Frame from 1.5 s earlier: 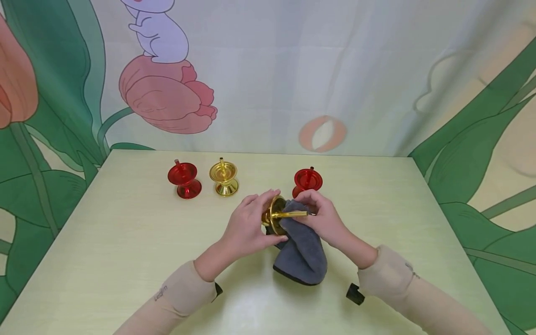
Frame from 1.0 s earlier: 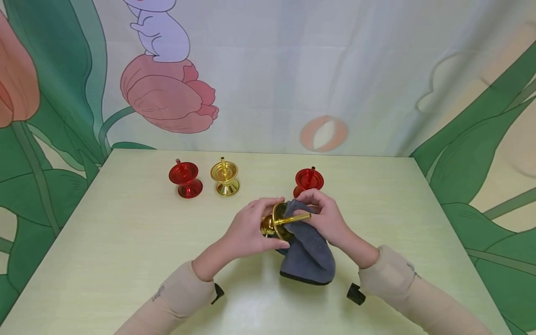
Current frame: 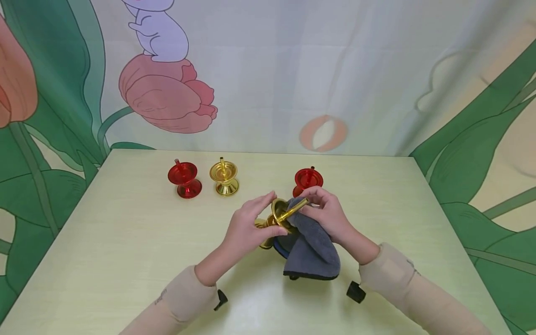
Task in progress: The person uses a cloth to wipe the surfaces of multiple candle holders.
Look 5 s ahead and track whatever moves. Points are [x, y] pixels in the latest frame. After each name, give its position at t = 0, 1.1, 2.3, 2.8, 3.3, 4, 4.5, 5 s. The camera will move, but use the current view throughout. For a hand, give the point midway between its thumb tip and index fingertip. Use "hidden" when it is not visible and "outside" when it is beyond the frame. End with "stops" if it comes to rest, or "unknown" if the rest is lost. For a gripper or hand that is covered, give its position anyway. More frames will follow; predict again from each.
gold candle holder: [274, 222] [278, 217] [280, 212] [276, 218] [280, 224] [271, 191] [273, 195] [276, 202]
gray cloth: [310, 245] [309, 245] [309, 240] [310, 237] [306, 224] [287, 216] [284, 226] [289, 232]
left hand: [282, 210] [286, 210] [287, 206] [286, 209] [285, 208] [268, 179] [271, 184] [272, 184]
right hand: [297, 200] [296, 200] [298, 197] [294, 197] [297, 184] [294, 183] [290, 190] [293, 191]

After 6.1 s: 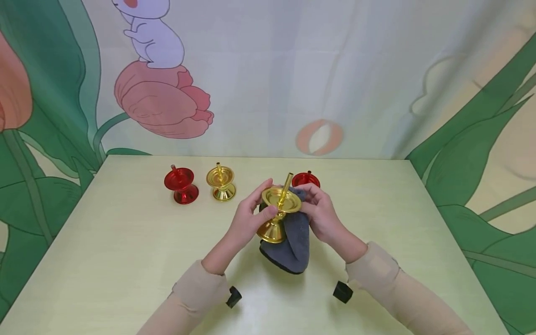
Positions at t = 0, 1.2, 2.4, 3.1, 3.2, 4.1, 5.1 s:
gold candle holder: [277, 210] [280, 213] [277, 210] [280, 212] [278, 206] [267, 181] [264, 183]
gray cloth: [291, 239] [298, 240] [297, 236] [305, 240] [307, 241] [314, 249] [319, 248]
left hand: [274, 190] [276, 193] [276, 196] [278, 196] [276, 192] [266, 174] [263, 176]
right hand: [292, 194] [296, 197] [296, 196] [299, 200] [302, 201] [309, 213] [316, 211]

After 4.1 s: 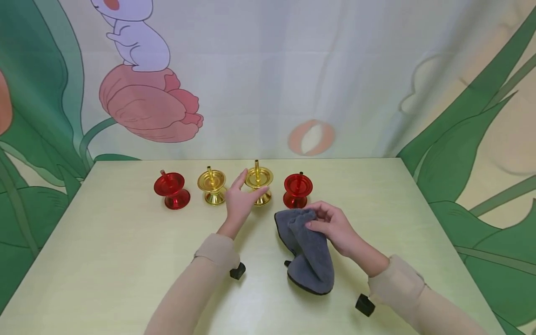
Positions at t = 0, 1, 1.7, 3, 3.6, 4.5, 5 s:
red candle holder: [297, 190] [297, 190] [297, 190] [293, 199] [299, 215] [289, 213] [284, 215]
gray cloth: [307, 250] [313, 249] [326, 239] [336, 228] [322, 223] [311, 230] [314, 224]
left hand: [258, 176] [256, 178] [288, 182] [293, 195] [299, 207] [297, 205] [292, 208]
right hand: [302, 214] [308, 212] [323, 204] [336, 195] [318, 191] [314, 198] [317, 190]

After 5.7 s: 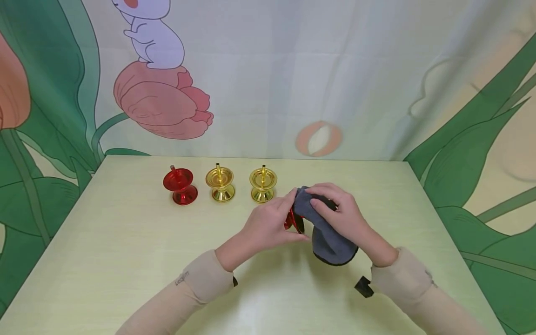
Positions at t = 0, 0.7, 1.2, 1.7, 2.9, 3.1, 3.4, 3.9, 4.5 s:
gray cloth: [327, 232] [326, 245] [325, 244] [327, 246] [321, 246] stops
right hand: [306, 194] [300, 219] [296, 211] [298, 214] [297, 208] stops

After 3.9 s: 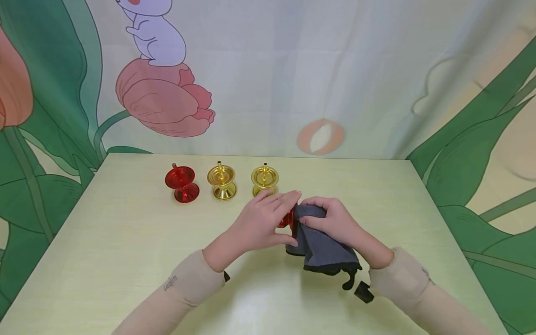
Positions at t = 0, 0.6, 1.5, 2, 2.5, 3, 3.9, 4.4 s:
red candle holder: [289, 220] [295, 222] [291, 223] [277, 211] [281, 213] [283, 219] [285, 231] [293, 220]
gray cloth: [322, 243] [322, 245] [322, 248] [326, 239] [323, 245] [322, 245] [315, 243] [314, 236]
left hand: [296, 216] [298, 216] [296, 220] [284, 209] [288, 209] [288, 217] [295, 212] [294, 201]
right hand: [297, 209] [298, 207] [298, 209] [309, 197] [300, 212] [302, 211] [302, 206] [306, 199]

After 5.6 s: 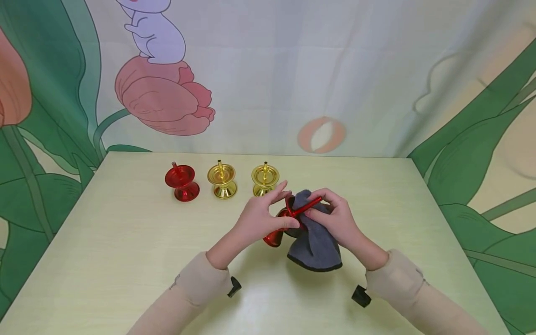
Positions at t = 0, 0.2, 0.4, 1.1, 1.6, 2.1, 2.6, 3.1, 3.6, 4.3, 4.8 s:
red candle holder: [285, 220] [288, 212] [289, 212] [283, 223] [287, 212] [284, 230] [282, 214] [280, 203] [283, 208] [285, 214] [288, 203]
gray cloth: [314, 237] [313, 234] [314, 234] [313, 239] [312, 235] [312, 238] [318, 229] [300, 235] [302, 242] [306, 245] [306, 238]
left hand: [293, 200] [294, 201] [296, 205] [293, 207] [296, 206] [295, 213] [283, 199] [276, 187] [279, 192] stops

